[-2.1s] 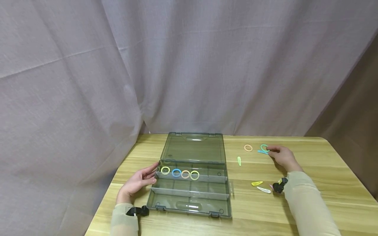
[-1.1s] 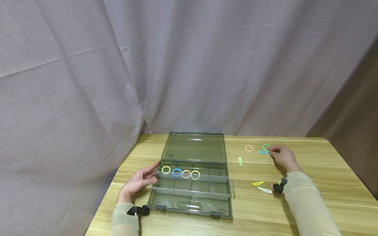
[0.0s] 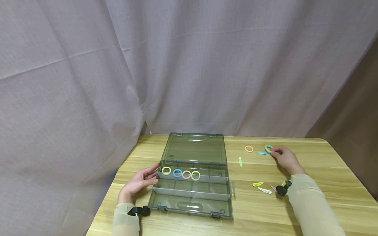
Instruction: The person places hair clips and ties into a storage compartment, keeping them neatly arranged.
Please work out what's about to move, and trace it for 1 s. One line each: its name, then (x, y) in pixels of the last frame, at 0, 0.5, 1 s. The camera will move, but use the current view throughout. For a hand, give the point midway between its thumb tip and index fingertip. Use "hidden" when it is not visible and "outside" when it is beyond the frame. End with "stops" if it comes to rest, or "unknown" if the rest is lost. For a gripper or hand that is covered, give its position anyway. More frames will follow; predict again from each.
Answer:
green hair tie: (269, 149) (261, 146) (242, 153)
right hand: (278, 151) (268, 149) (251, 157)

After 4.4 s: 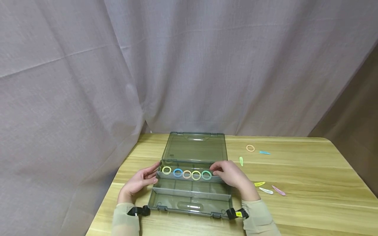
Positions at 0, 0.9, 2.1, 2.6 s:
right hand: (218, 171) (231, 161) (257, 154) (257, 151)

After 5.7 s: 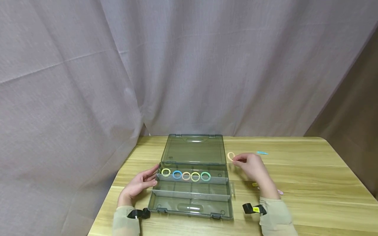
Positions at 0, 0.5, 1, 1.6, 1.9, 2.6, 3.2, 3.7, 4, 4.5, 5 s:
orange hair tie: (231, 156) (219, 168) (218, 171) (216, 177) stops
right hand: (239, 160) (228, 172) (228, 174) (227, 174) (227, 173) (227, 173) (250, 168) (281, 182) (284, 188) stops

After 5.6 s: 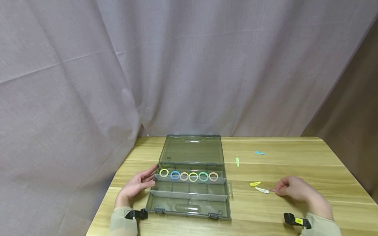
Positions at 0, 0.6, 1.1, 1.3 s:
pink hair clip: (273, 190) (270, 184) (250, 176) (240, 176)
right hand: (281, 190) (278, 184) (256, 175) (247, 174)

